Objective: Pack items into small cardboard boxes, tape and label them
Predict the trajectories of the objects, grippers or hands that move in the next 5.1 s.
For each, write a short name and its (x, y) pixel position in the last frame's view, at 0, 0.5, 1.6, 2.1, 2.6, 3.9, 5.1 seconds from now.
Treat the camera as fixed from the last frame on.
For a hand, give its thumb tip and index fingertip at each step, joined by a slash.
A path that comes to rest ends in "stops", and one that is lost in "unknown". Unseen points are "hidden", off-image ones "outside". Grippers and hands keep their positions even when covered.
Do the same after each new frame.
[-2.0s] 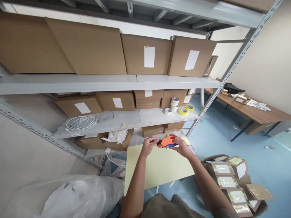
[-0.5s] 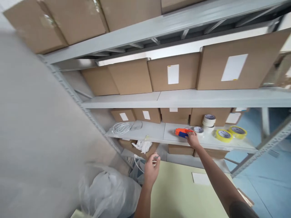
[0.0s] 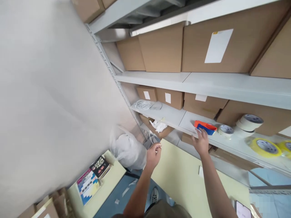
black book: (100, 166) (100, 166) (100, 166) (98, 172) (96, 168) (187, 178) (178, 156)
left hand: (159, 148)/(162, 147) (143, 165)/(146, 164) (89, 182)/(88, 182) (94, 180)/(95, 180) (88, 180)/(91, 177) (181, 178)/(181, 168) (177, 167)/(179, 156)
right hand: (193, 136)/(195, 129) (161, 156)/(161, 148) (106, 172)/(106, 166) (105, 180)/(104, 174) (100, 168)/(103, 164) (189, 188)/(192, 178) (174, 167)/(176, 161)

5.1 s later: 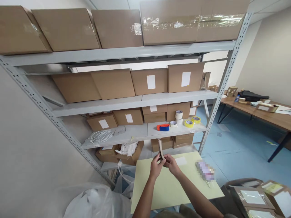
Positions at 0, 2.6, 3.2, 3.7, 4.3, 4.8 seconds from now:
orange and blue tape dispenser: (163, 128) (163, 128) (163, 128) (163, 127) (162, 153) (187, 175)
black book: (161, 150) (142, 170) stops
left hand: (164, 160)/(161, 153) (141, 169)/(141, 164) (161, 145)/(163, 147) (157, 148)/(158, 150) (146, 163)/(148, 164) (154, 172)/(155, 172)
right hand: (162, 161)/(161, 157) (154, 164)/(155, 161) (173, 141)/(171, 137) (166, 130)/(164, 127) (165, 156)/(163, 156) (190, 178)/(187, 176)

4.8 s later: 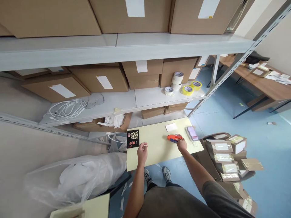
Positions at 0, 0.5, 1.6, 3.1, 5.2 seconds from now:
orange and blue tape dispenser: (175, 139) (179, 140) (182, 141) stops
translucent white wrapping sheet: hidden hidden hidden (75, 185) (153, 148)
left hand: (146, 145)/(147, 144) (163, 142)/(163, 140) (147, 165)/(144, 160) outside unknown
right hand: (178, 142)/(176, 140) (183, 142)/(180, 137) (164, 147)/(160, 139) (77, 184)/(73, 187) (171, 139)/(169, 138)

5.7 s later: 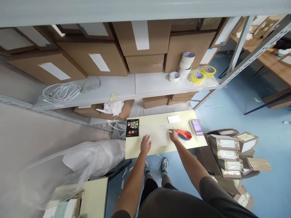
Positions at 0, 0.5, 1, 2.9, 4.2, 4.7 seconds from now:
black book: (132, 128) (132, 128) (132, 128) (145, 135) (158, 135) (150, 136)
translucent white wrapping sheet: (158, 136) (158, 139) (157, 140) (157, 138) (158, 134) (149, 135)
left hand: (150, 141)/(150, 136) (152, 147)/(151, 141) (154, 148)/(153, 141) unknown
right hand: (171, 133)/(168, 130) (166, 145)/(164, 138) (163, 142)/(162, 136) (147, 145)/(146, 137) (160, 142)/(158, 139) (152, 140)/(151, 135)

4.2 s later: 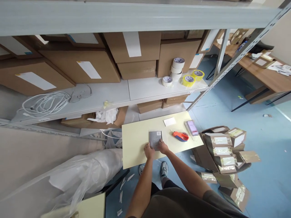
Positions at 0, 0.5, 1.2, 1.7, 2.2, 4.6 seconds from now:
black book: (156, 140) (147, 141) (156, 140) (145, 140) (128, 137) (130, 138)
translucent white wrapping sheet: (156, 139) (147, 140) (156, 139) (145, 139) (127, 136) (129, 136)
left hand: (152, 147)/(152, 143) (147, 147)/(145, 145) (157, 144)/(158, 142) (141, 143)/(141, 140) (125, 139)/(124, 136) outside
right hand: (158, 147)/(156, 144) (150, 146)/(148, 141) (165, 138)/(164, 139) (151, 136)/(151, 138) (131, 136)/(134, 133) outside

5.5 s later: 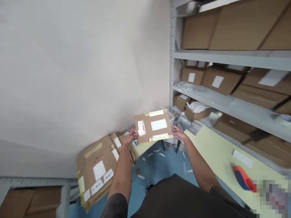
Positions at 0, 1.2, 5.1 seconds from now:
small flattened cardboard box with white label: (153, 126) hidden (214, 140)
right hand: (171, 133)/(170, 128) (211, 151)/(215, 151) (227, 148)/(226, 150)

